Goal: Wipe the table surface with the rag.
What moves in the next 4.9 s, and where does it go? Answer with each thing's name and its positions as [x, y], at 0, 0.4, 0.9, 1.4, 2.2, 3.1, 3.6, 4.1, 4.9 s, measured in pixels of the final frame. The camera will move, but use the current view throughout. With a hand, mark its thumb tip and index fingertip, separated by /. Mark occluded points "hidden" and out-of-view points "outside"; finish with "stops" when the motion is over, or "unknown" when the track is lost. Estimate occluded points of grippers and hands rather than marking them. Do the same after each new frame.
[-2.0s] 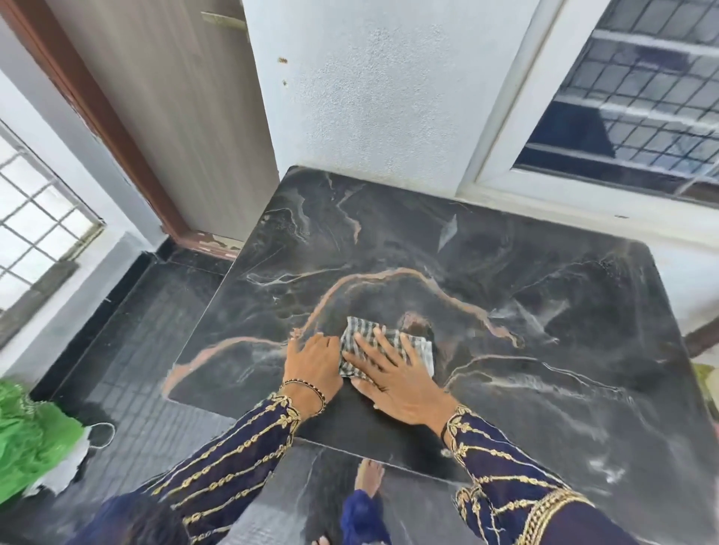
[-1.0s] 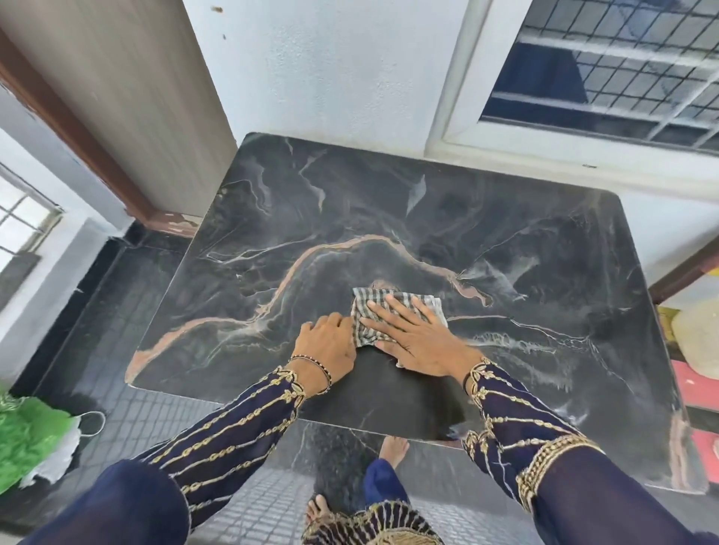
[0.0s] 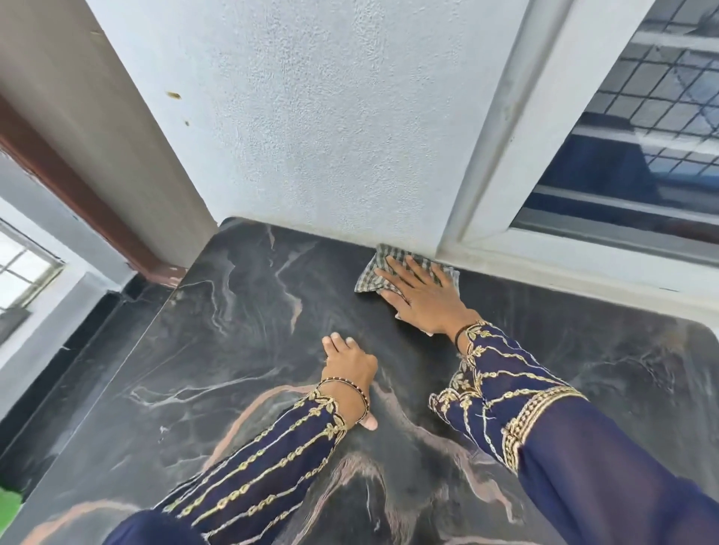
checkered rag: [404, 275] [471, 290] [448, 410] outside outside [500, 325] [553, 309] [559, 413] outside
left hand: [369, 425]/[351, 348] [369, 423]/[351, 348] [377, 446]/[363, 398] outside outside [487, 495]/[452, 391] [482, 493]/[447, 392] [482, 490]/[470, 408] outside
right hand: [385, 292]/[379, 266] [449, 304]/[446, 277] [413, 440]/[407, 393] outside outside [479, 342]/[467, 312] [530, 322]/[521, 294] [529, 438]/[518, 395] outside

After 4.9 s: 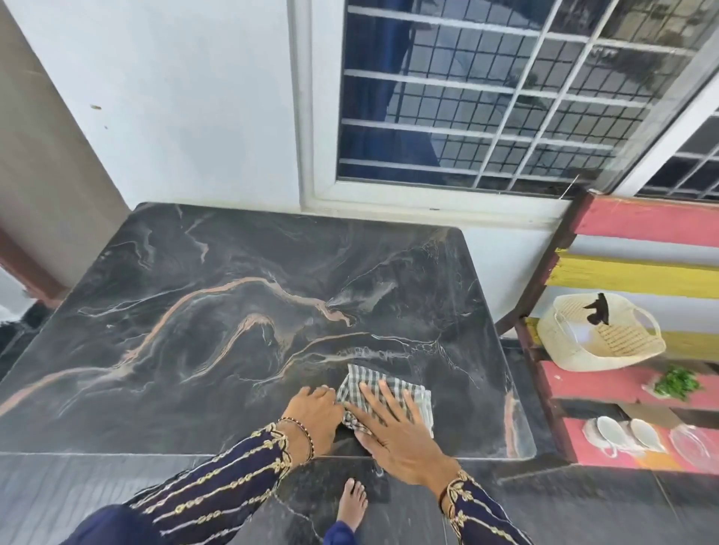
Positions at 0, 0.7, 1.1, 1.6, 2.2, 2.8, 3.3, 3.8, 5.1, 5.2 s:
checkered rag: [384, 401] [414, 372] [406, 302] [399, 249] [430, 235] [448, 259] [466, 337] [481, 416] [420, 391] [407, 394]
left hand: [334, 422]/[336, 400] [362, 387]/[358, 372] [386, 331]/[381, 307] [389, 300]/[384, 255] [386, 301]/[382, 256] [387, 301]/[381, 259] [396, 344]/[392, 322] [386, 406]/[383, 378] [316, 401]/[332, 384] [323, 405]/[336, 392]
right hand: [358, 429]/[347, 398] [406, 389]/[389, 367] [400, 305]/[386, 291] [393, 249]/[383, 238] [421, 234]/[415, 222] [437, 263]/[431, 248] [456, 348]/[447, 325] [467, 437]/[458, 407] [432, 374]/[435, 356] [408, 394]/[406, 367]

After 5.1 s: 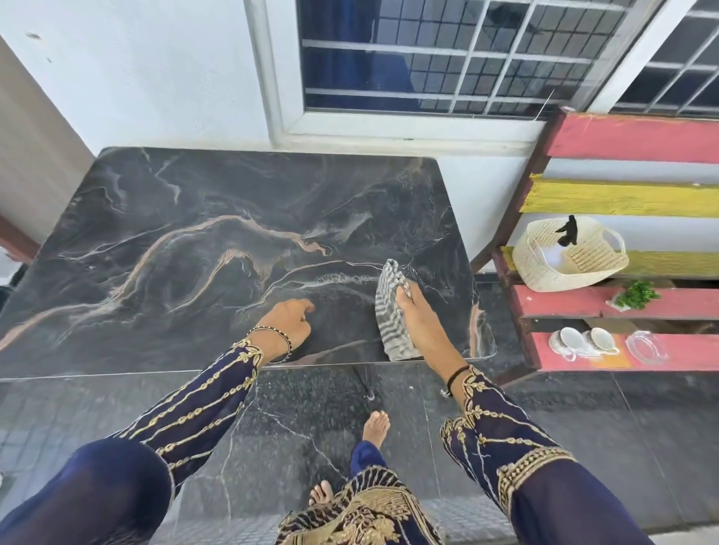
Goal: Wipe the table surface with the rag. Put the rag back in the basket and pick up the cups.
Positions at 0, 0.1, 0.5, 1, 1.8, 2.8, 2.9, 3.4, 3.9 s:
checkered rag: [394, 310] [383, 314] [434, 316] [518, 338] [591, 274] [581, 241] [577, 244] [571, 264] [571, 264]
left hand: [295, 319]/[310, 305] [302, 322]/[314, 312] [341, 315]/[345, 308] [423, 311]/[424, 305] [601, 257]/[593, 254] [568, 252]/[568, 252] [568, 251]/[569, 252] [595, 267]/[596, 269] [573, 325]/[570, 319]
right hand: [400, 287]/[404, 274] [379, 307]/[378, 286] [437, 340]/[436, 311] [535, 347]/[526, 333] [617, 245]/[598, 252] [602, 235]/[598, 230] [597, 240]/[593, 233] [601, 261]/[598, 257] [600, 347]/[598, 322]

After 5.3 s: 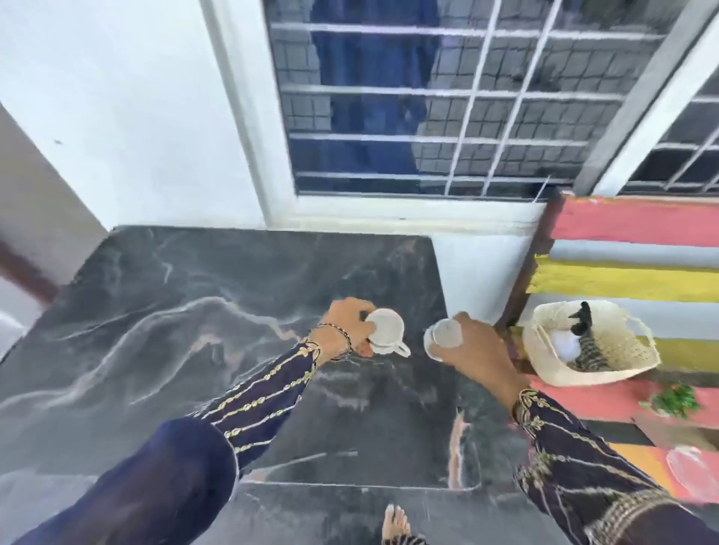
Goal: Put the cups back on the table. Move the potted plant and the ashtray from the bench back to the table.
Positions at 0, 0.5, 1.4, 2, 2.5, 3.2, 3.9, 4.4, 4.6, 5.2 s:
white cup: [385, 329] [201, 393] [194, 391] stops
white cup: [445, 337] [295, 382] [269, 387] stops
small potted plant: [674, 401] [674, 401] [674, 401] [674, 401] [674, 401] [674, 401] [680, 409] [654, 407] [620, 385] [376, 290]
clear glass ashtray: [693, 469] [693, 469] [693, 469] [693, 469] [693, 469] [693, 469] [684, 468] [659, 451] [625, 422] [420, 331]
left hand: [370, 327]/[375, 322] [170, 401]/[191, 384] [155, 378]/[185, 367] [212, 345]/[211, 336] [428, 355]/[420, 351] [658, 429]/[651, 419] [680, 413]/[681, 404] [659, 403]/[658, 392] [625, 382]/[624, 369] [368, 288]/[372, 278]
right hand: [424, 343]/[451, 333] [263, 381]/[304, 364] [213, 382]/[277, 368] [256, 365]/[311, 363] [444, 371]/[470, 386] [668, 459]/[691, 465] [662, 467]/[695, 454] [642, 454]/[674, 434] [605, 428]/[637, 404] [395, 343]/[422, 309]

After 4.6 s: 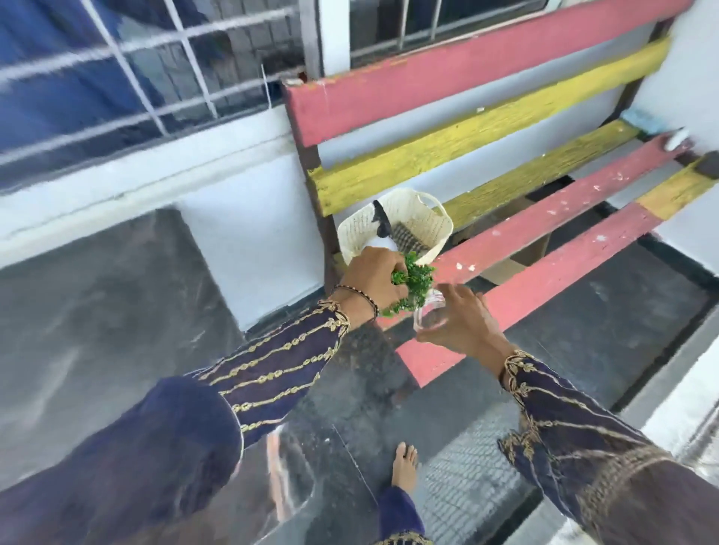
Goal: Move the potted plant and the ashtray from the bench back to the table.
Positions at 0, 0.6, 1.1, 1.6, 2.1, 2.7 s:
small potted plant: [411, 282] outside outside outside outside outside
clear glass ashtray: [431, 312] [141, 370] [61, 305] [70, 294] [96, 287] [96, 287]
left hand: [405, 284]/[402, 268] outside outside outside outside outside
right hand: [411, 336]/[435, 289] [75, 430]/[121, 341] [0, 343]/[36, 278] [10, 323]/[43, 270] outside outside

